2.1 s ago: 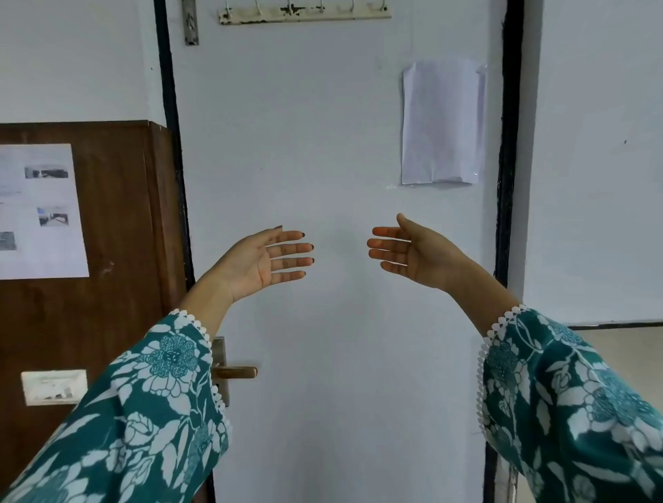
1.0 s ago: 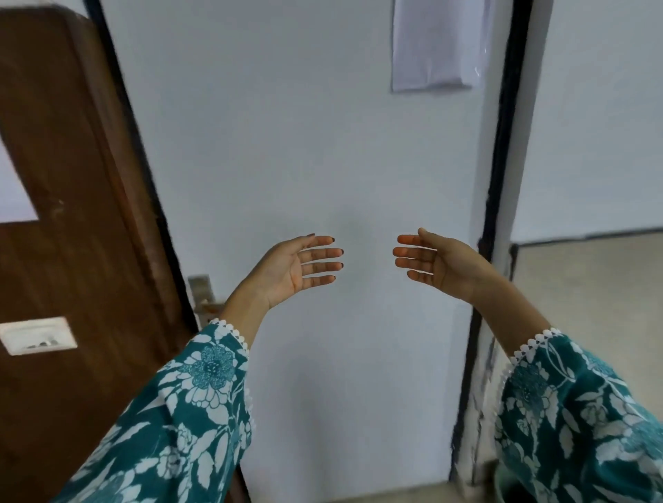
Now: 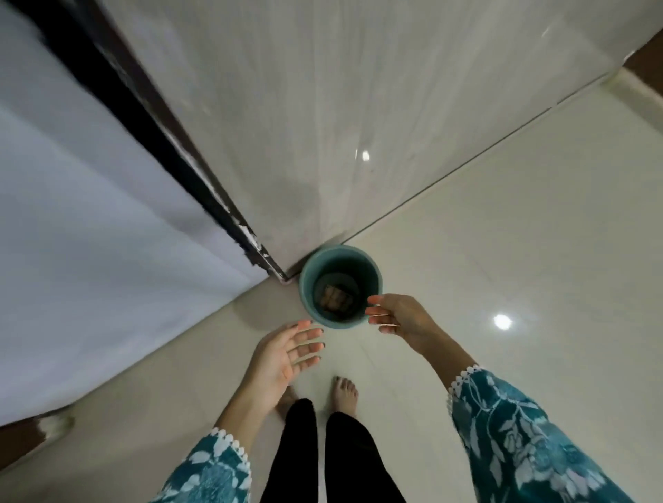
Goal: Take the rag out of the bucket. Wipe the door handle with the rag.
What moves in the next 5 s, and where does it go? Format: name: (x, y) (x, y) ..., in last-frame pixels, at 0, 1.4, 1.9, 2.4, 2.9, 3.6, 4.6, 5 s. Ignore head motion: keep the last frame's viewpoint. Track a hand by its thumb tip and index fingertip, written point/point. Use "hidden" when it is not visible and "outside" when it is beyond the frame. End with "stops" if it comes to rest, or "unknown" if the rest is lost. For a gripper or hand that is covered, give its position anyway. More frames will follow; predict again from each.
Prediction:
brown plaid rag: (335, 300) (271, 259) outside hidden hidden hidden hidden hidden
left hand: (298, 327)/(311, 323) (248, 255)/(272, 252) outside unknown
right hand: (380, 301)/(369, 306) (312, 289)/(309, 275) unknown

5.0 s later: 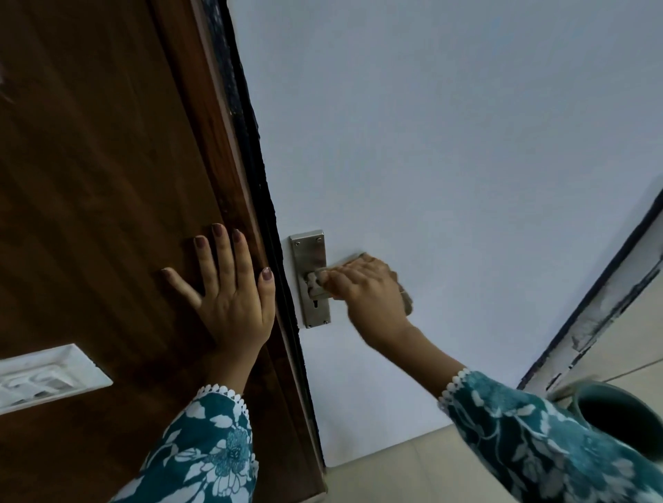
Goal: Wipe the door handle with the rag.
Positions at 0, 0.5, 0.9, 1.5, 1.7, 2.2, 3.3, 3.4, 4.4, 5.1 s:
brown plaid rag: (365, 278) (383, 277) (405, 277) (413, 291) (384, 281) (381, 312) (319, 331) (334, 327) (303, 324) (384, 341)
right hand: (339, 286)/(332, 282) (360, 282)/(346, 278) (390, 283)/(371, 273) (412, 283)/(396, 275) (383, 275)/(372, 262) (397, 293)/(386, 293) (335, 299)/(325, 297) (352, 294)/(334, 293) (308, 304)/(310, 294) (405, 314)/(390, 314)

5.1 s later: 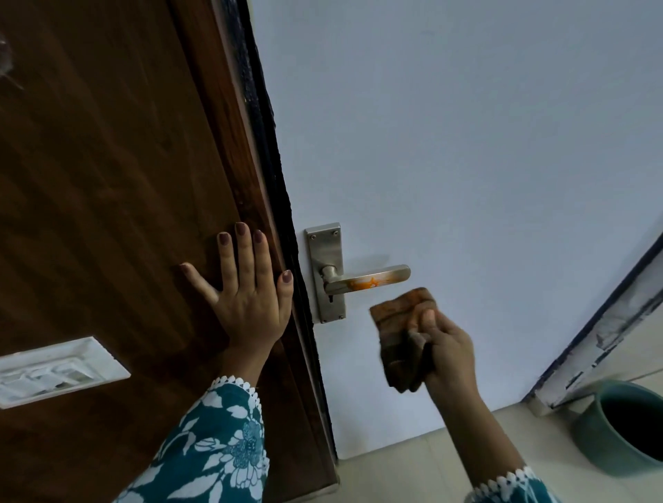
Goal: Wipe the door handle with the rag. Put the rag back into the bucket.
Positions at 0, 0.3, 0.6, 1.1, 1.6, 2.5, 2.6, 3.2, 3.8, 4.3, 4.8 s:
brown plaid rag: (403, 338) (409, 295) (375, 298) (374, 301) (375, 305) (319, 312) (320, 311) (352, 307) (353, 297) (426, 356) (435, 362)
left hand: (282, 267)/(256, 228) (282, 268)/(255, 228) (282, 269)/(255, 228) (281, 270)/(256, 230) (282, 271)/(258, 230) (283, 274)/(259, 231) (282, 276)/(258, 233) (281, 274)/(256, 232) (281, 271)/(256, 229) (437, 368)/(419, 320) (400, 360)/(410, 371)
right hand: (425, 311)/(410, 311) (414, 290)/(406, 275) (383, 293)/(387, 276) (372, 293)/(379, 279) (369, 294)/(373, 283) (312, 301)/(313, 294) (312, 303)/(312, 298) (368, 286)/(367, 279) (373, 280)/(376, 273) (441, 316)/(420, 314) (480, 309)/(478, 301)

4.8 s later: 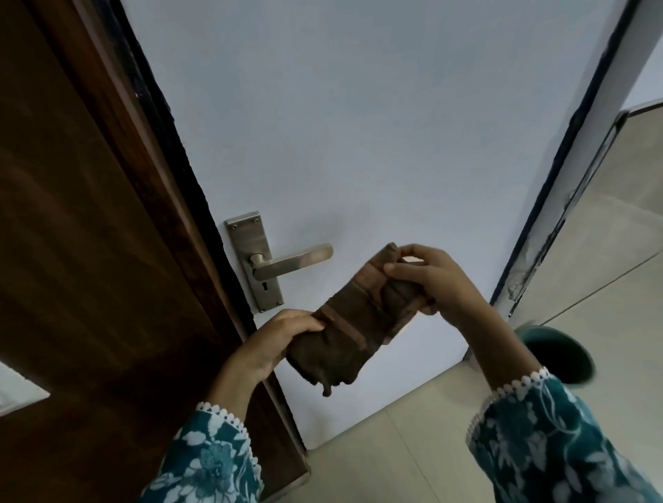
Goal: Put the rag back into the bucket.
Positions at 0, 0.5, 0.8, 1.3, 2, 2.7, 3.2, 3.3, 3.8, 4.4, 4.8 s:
brown plaid rag: (354, 320) (355, 311) (363, 314) (358, 306) (368, 311) (372, 322) (362, 349) (360, 352) (352, 360) (367, 323) (370, 335)
left hand: (324, 324)/(335, 333) (376, 298)/(347, 252) (353, 278)/(360, 280) (320, 261)/(340, 266) (295, 294)/(314, 289) (354, 309)/(372, 314) (308, 304)/(346, 299) (312, 310)/(353, 305) (329, 324)/(333, 307) (323, 305)/(306, 266) (323, 297)/(315, 284)
right hand: (386, 269)/(385, 263) (357, 284)/(348, 259) (381, 284)/(359, 255) (419, 250)/(413, 236) (434, 249)/(431, 257) (387, 203)/(374, 200) (411, 344)/(374, 362) (413, 350)/(368, 359) (382, 318)/(372, 312) (409, 288)/(417, 247) (415, 285)/(418, 280)

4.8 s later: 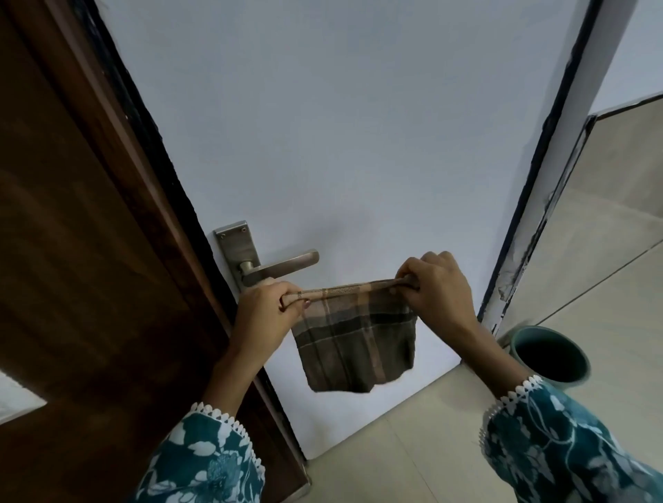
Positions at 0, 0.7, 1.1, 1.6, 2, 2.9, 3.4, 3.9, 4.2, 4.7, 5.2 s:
brown plaid rag: (354, 334) (345, 350) (352, 337) (344, 325) (318, 315) (260, 271) (300, 257) (263, 271) (298, 262) (338, 279) (290, 273)
left hand: (308, 299)/(300, 287) (305, 311)/(309, 301) (302, 308)/(302, 287) (341, 339)/(327, 319) (293, 315)/(311, 299) (155, 260)/(110, 228) (161, 252)/(111, 219) (188, 250)/(135, 222) stops
right hand: (396, 285)/(399, 279) (381, 308)/(373, 290) (390, 328)/(374, 298) (362, 280)/(368, 274) (313, 356)/(313, 338) (254, 273)/(246, 259) (310, 264)/(303, 245) (267, 274)/(257, 255) (298, 265)/(295, 247) (344, 270)/(339, 267) (299, 261)/(290, 254)

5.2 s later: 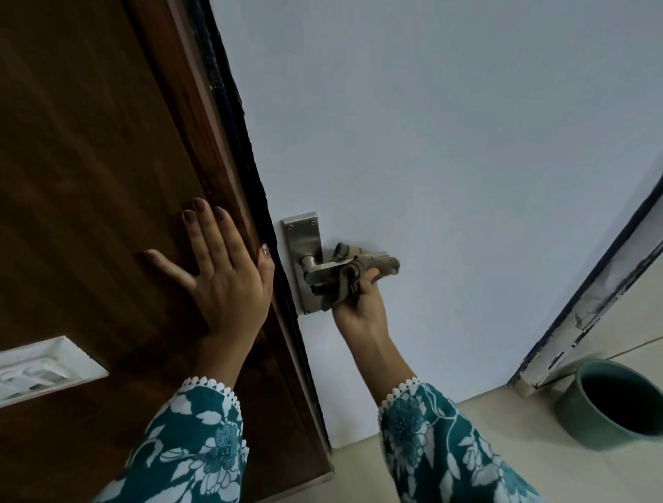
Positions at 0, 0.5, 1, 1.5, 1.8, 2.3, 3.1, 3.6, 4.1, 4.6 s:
brown plaid rag: (353, 274) (376, 271) (322, 273) (330, 272) (378, 265) (352, 288) (499, 330) outside outside outside
left hand: (257, 240)/(209, 206) (260, 241)/(213, 206) (258, 242)/(212, 208) (258, 244)/(213, 209) (256, 242)/(213, 207) (256, 241)/(216, 208) (500, 323)/(492, 326) outside outside outside
right hand: (366, 263)/(354, 252) (385, 260)/(381, 250) (308, 273)/(299, 257) (337, 283)/(339, 257) (376, 273)/(371, 256) (358, 273)/(350, 278) (511, 317)/(485, 325) outside outside outside

